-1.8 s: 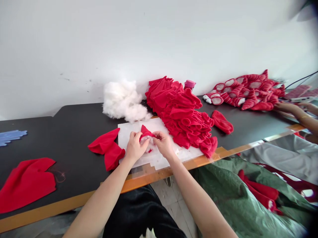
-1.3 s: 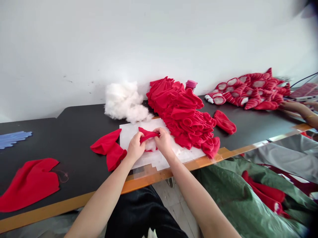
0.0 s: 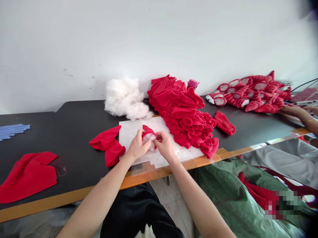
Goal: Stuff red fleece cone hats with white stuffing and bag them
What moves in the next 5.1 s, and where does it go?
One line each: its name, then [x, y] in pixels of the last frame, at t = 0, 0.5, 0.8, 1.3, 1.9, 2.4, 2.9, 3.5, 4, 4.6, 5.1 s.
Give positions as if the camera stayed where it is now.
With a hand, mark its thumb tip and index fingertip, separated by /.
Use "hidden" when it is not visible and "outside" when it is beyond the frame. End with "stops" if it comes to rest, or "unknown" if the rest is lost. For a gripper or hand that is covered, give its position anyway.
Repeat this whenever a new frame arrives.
red fleece cone hat: [148, 134] [151, 133] [150, 134] [149, 134] [139, 133] [142, 133] [145, 135] [142, 135] [139, 132] [128, 128] [134, 131]
small tuft of white stuffing: hidden hidden hidden hidden hidden hidden hidden hidden hidden [159, 113] [158, 120]
left hand: [148, 141]/[146, 133] [147, 137]/[143, 132] [139, 140]/[141, 136] [145, 138]/[145, 134] [136, 126]/[136, 127] [146, 131]/[144, 129] [145, 132]/[144, 129] [143, 131]/[142, 131] [142, 130]/[142, 130] [130, 122]/[130, 123] [139, 128]/[139, 128]
right hand: [153, 139]/[153, 138] [155, 139]/[158, 133] [157, 141]/[157, 136] [157, 138]/[158, 136] [146, 144]/[149, 132] [149, 141]/[153, 132] [153, 136]/[150, 134] [144, 138]/[144, 133] [146, 140]/[145, 131] [160, 116]/[163, 117] [138, 132]/[136, 131]

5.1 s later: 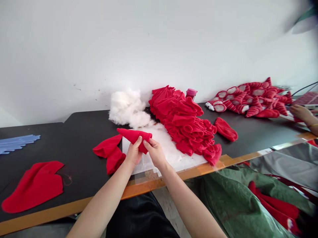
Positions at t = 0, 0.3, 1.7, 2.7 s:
red fleece cone hat: [137, 138] [143, 140] [311, 217] hidden
small tuft of white stuffing: [158, 127] [158, 127] hidden [146, 125]
right hand: [141, 140]/[138, 138] [151, 136]/[146, 138] [241, 200]/[238, 200] [146, 129]/[147, 130]

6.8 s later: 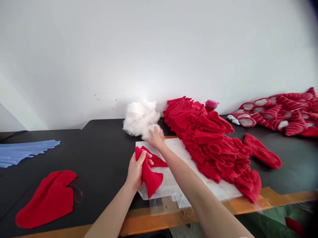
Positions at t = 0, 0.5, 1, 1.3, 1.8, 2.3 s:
red fleece cone hat: [149, 174] [152, 172] [158, 159] [148, 152] [156, 181] [148, 160]
wad of white stuffing: [152, 130] [160, 139] [181, 135] [194, 149] [209, 154] [184, 185]
left hand: [147, 150]/[147, 154] [166, 159]/[161, 152] [164, 147]/[162, 144] [141, 136]/[140, 135] [169, 160]/[168, 158] [133, 145]/[141, 144]
right hand: [147, 138]/[149, 131] [162, 145]/[160, 146] [181, 130]/[180, 131] [198, 151]/[197, 148] [214, 155]/[211, 149] [188, 185]/[183, 183]

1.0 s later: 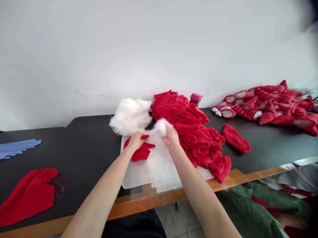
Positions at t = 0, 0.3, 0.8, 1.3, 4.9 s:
red fleece cone hat: [141, 151] [128, 145] [135, 171] [129, 153] [139, 160]
wad of white stuffing: [162, 128] [173, 140] [184, 144] [160, 172] hidden
left hand: [147, 140]/[145, 137] [120, 130]/[121, 129] [148, 151]/[148, 150] [113, 139]/[122, 139] [134, 146]/[134, 145]
right hand: [161, 123]/[161, 124] [175, 141]/[176, 139] [188, 144]/[185, 139] [163, 172]/[160, 171] [138, 169]/[137, 154]

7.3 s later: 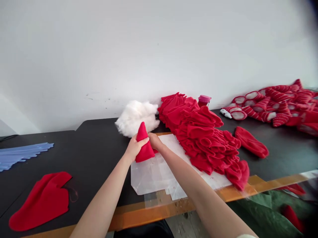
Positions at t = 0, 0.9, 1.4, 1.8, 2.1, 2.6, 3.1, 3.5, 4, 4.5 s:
red fleece cone hat: [144, 144] [141, 151] [144, 155] [146, 154] [153, 149] [150, 153] [149, 153] [152, 151] [155, 151] [148, 150]
tuft of white stuffing: hidden [152, 157] [151, 164] [155, 157] [158, 153] [152, 159] [156, 155] [155, 154] [157, 159] [150, 158]
left hand: [150, 139]/[146, 135] [136, 141]/[144, 143] [141, 145]/[148, 148] [145, 144]/[148, 146] [160, 161]/[152, 148] [146, 156]/[146, 152] [148, 156]/[148, 153] [151, 155]/[150, 149] [147, 158]/[149, 153] [148, 155]/[147, 151]

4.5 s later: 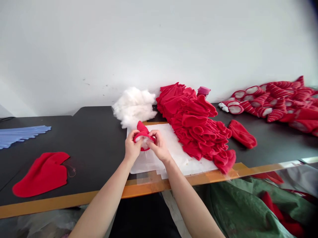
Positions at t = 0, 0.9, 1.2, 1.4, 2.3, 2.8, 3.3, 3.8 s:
red fleece cone hat: [143, 134] [150, 135] [152, 134] [146, 132] [147, 135] [135, 133] [139, 136] [142, 139]
tuft of white stuffing: [144, 141] [149, 145] [152, 144] [149, 140] [151, 146] hidden hidden hidden
left hand: [143, 139]/[142, 135] [144, 140]/[145, 138] [148, 140]/[144, 135] [144, 139]/[140, 133] [140, 129]/[144, 129] [133, 127]/[137, 126] [138, 129]/[139, 125] [148, 137]/[145, 127]
right hand: [149, 142]/[150, 137] [149, 138]/[153, 137] [153, 137]/[157, 135] [149, 139]/[151, 130] [153, 135]/[156, 133] [140, 146]/[132, 139] [140, 150]/[133, 137] [140, 153]/[133, 138]

